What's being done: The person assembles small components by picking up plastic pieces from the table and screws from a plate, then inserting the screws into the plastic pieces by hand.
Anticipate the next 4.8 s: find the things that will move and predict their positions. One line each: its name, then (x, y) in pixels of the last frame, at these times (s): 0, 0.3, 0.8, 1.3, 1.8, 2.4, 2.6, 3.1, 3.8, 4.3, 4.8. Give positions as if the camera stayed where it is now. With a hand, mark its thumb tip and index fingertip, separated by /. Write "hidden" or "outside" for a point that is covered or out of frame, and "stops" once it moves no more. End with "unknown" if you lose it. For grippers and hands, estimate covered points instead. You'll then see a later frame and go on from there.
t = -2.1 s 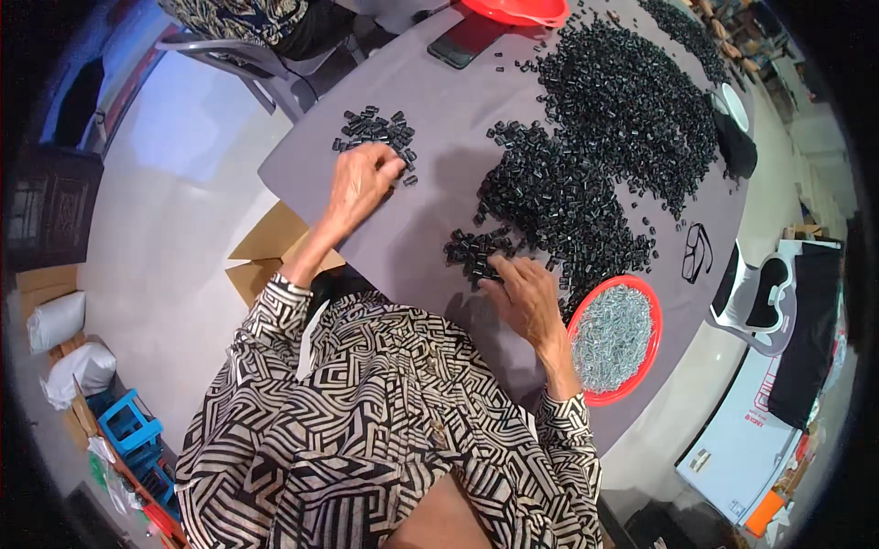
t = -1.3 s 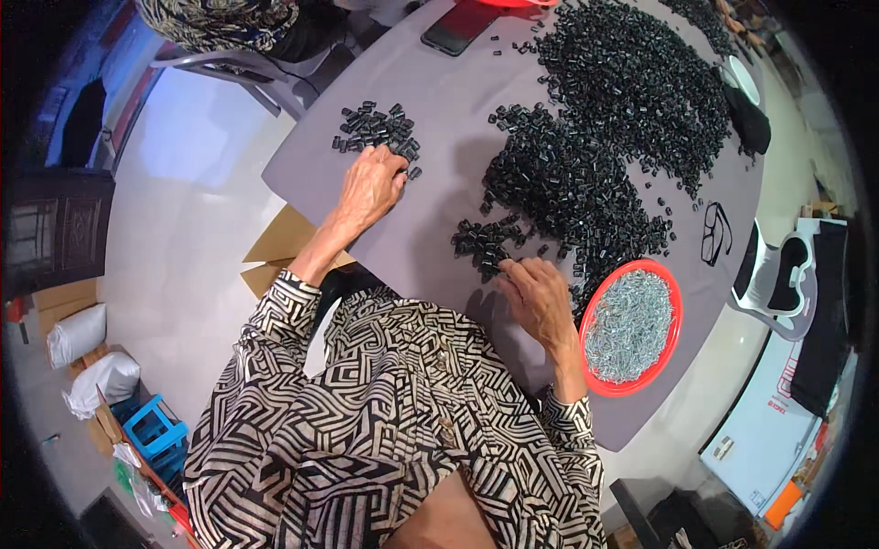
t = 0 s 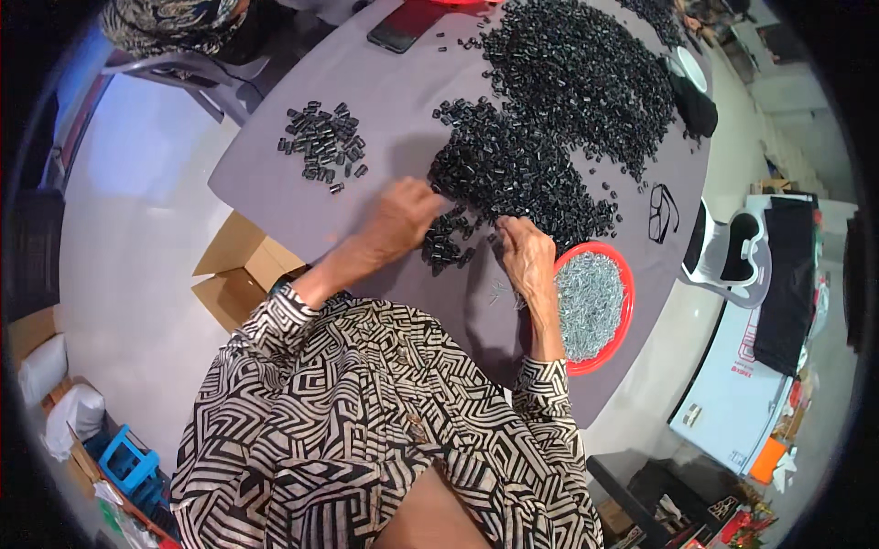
small black plastic piece: hidden (480, 214) (502, 218) (512, 220) (513, 217) (539, 220) (557, 228) (573, 235) (570, 230) (571, 224) (564, 220)
small silver screw: hidden hidden hidden hidden hidden (544, 248) (567, 241) (584, 238) (577, 229) (577, 222) (570, 218)
left hand: (434, 213)/(437, 205) (448, 234)/(450, 224) (490, 223)/(498, 214) (506, 218)/(501, 221) (505, 214)/(510, 213) (531, 220)/(537, 216) (546, 228)/(556, 224) (563, 236)/(568, 231) (559, 232)/(566, 225) (560, 228)/(565, 219) (554, 225)/(559, 215)
right hand: (507, 233)/(503, 223) (492, 226)/(490, 224) (506, 225)/(504, 218) (523, 220)/(524, 217) (498, 291)/(495, 281) (555, 250)/(558, 244) (580, 245)/(580, 229) (594, 246)/(595, 235) (582, 233)/(586, 225) (583, 226)/(585, 219) (576, 222)/(579, 218)

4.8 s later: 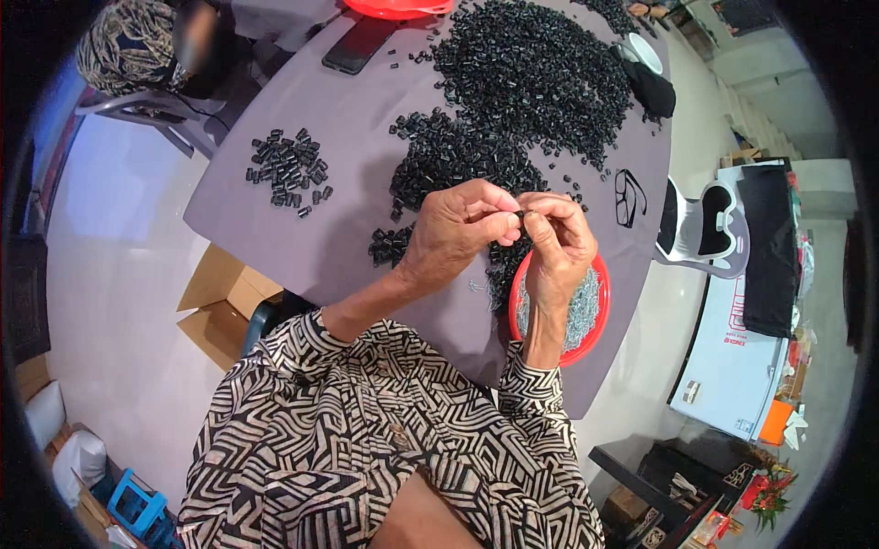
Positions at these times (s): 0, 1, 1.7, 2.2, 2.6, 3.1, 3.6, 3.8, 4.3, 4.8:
small black plastic piece: (521, 214) (522, 209) (515, 211) (520, 213) (523, 214) (510, 201) (513, 205) (513, 206) (462, 176) (436, 181)
small silver screw: (526, 211) (524, 206) (527, 209) (528, 212) (530, 213) (525, 207) (519, 202) (517, 203) (466, 170) (439, 176)
right hand: (532, 215)/(535, 210) (529, 208)/(530, 203) (529, 207)/(529, 209) (535, 213)/(534, 204) (536, 213)/(536, 211) (518, 200)/(518, 199) (526, 201)/(528, 199) (524, 202)/(527, 202) (477, 224)/(472, 221) (443, 243)/(443, 234)

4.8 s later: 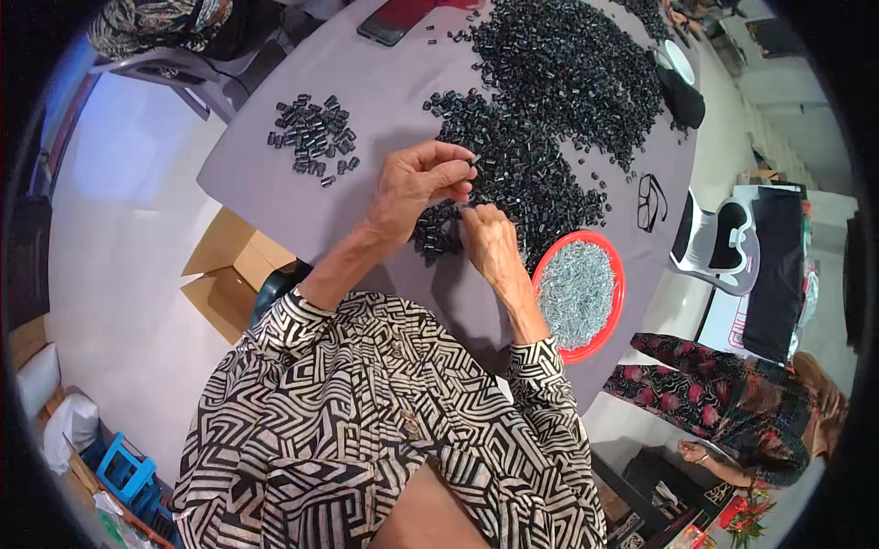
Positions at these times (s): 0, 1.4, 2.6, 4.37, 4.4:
small black plastic piece: (472, 162) (575, 200) (566, 194) (582, 201) (581, 201)
small silver screw: (477, 158) (577, 197) (571, 190) hidden hidden
black plastic cap piece: (461, 209) (583, 202) (573, 198) (592, 199) (591, 199)
left hand: (462, 163)/(470, 158) (563, 198)/(573, 194) (559, 192)/(567, 187) (573, 204)/(579, 196) (573, 204)/(580, 196)
right hand: (466, 225)/(467, 217) (596, 205)/(592, 189) (574, 206)/(586, 189) (601, 205)/(600, 189) (601, 205)/(600, 189)

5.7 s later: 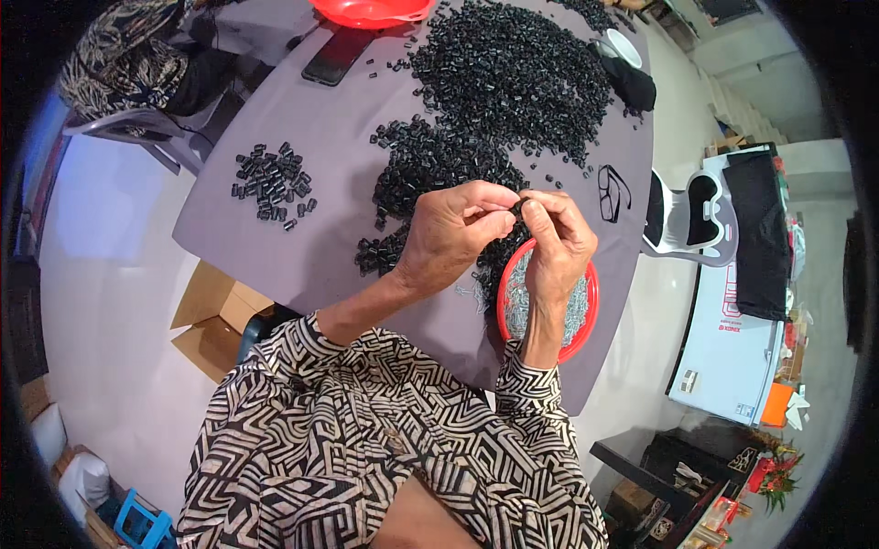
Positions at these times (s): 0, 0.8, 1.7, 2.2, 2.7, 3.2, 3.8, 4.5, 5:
left hand: (507, 219)/(514, 202) (498, 212)/(501, 200) (481, 215)/(483, 225) (467, 242)/(469, 248) (447, 266)/(452, 272) (325, 221)/(327, 219) (331, 216)/(328, 203) (376, 225)/(381, 211) (426, 242)/(429, 239)
right hand: (529, 206)/(526, 198) (502, 224)/(514, 193) (475, 228)/(484, 199) (466, 257)/(472, 234) (445, 277)/(456, 266) (449, 259)/(454, 223) (431, 250)/(427, 239) (498, 254)/(494, 246) (493, 267)/(488, 256)

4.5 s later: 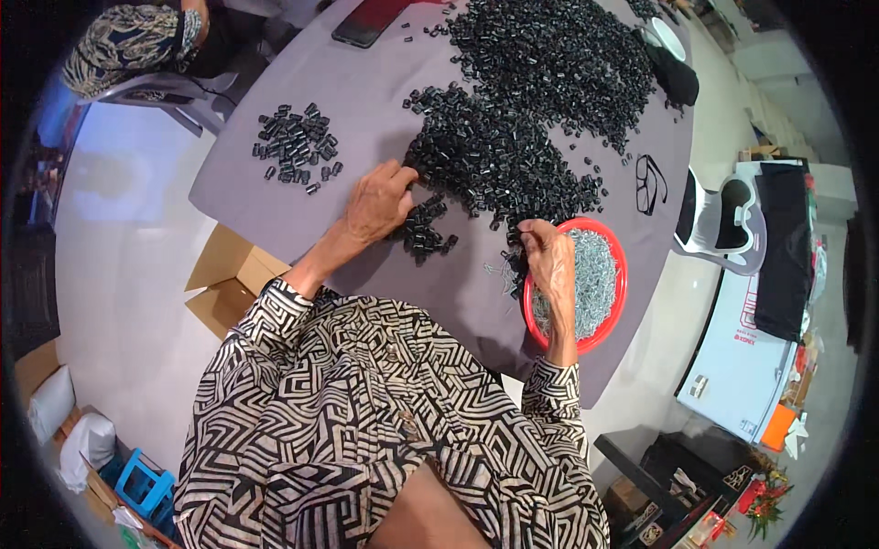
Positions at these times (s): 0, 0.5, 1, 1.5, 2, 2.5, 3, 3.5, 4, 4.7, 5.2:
small black plastic piece: hidden hidden hidden hidden (470, 202) (484, 205) (514, 215) (510, 213) (513, 214) (511, 206) (499, 187)
small silver screw: hidden hidden hidden hidden hidden (507, 229) (520, 214) (517, 211) (518, 213) hidden hidden
left hand: (405, 193)/(412, 179) (457, 215)/(460, 213) (469, 222)/(467, 224) (468, 229)/(463, 228) (463, 198)/(472, 198) (475, 207)/(485, 200) (508, 219)/(515, 209) (500, 217)/(508, 208) (504, 218)/(511, 211) (506, 209)/(511, 204) (495, 191)/(498, 186)
right hand: (530, 235)/(527, 226) (524, 247)/(520, 236) (508, 260)/(507, 256) (519, 249)/(517, 247) (498, 261)/(499, 256) (518, 235)/(518, 233) (530, 227)/(531, 219) (532, 224)/(531, 217) (530, 224)/(532, 219) (527, 209)/(524, 202) (512, 184)/(510, 170)

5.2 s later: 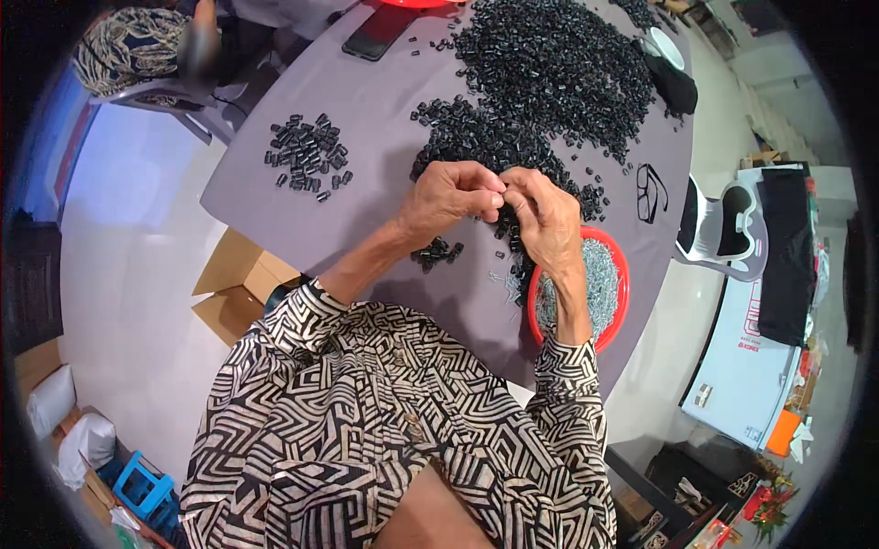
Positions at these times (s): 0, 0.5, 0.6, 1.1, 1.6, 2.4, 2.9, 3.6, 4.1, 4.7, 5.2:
small black plastic piece: (501, 195) (445, 156) (435, 161) (491, 183) (536, 197) (554, 207) (555, 200) (547, 188) (544, 188) hidden hidden
small silver screw: hidden (446, 150) (436, 154) (492, 177) (542, 192) (557, 206) hidden hidden hidden hidden hidden
black plastic cap piece: hidden hidden hidden (493, 231) (564, 199) (567, 206) (563, 201) (551, 188) (548, 185) (542, 195) hidden
left hand: (497, 199)/(501, 194) (437, 157)/(440, 153) (427, 160)/(430, 155) (483, 185)/(487, 178) (528, 203)/(534, 191) (544, 214)/(553, 203) (544, 206)/(553, 189) (540, 196)/(541, 179) (534, 190)/(541, 187) (533, 186)/(537, 200) (526, 204)/(530, 211)
right hand: (514, 192)/(512, 178) (492, 213)/(485, 206) (508, 221)/(503, 212) (500, 241)/(503, 238) (579, 203)/(569, 190) (567, 213)/(573, 199) (568, 209)/(570, 195) (557, 195)/(557, 185) (535, 212)/(556, 180) (524, 213)/(544, 185) (521, 221)/(533, 201)

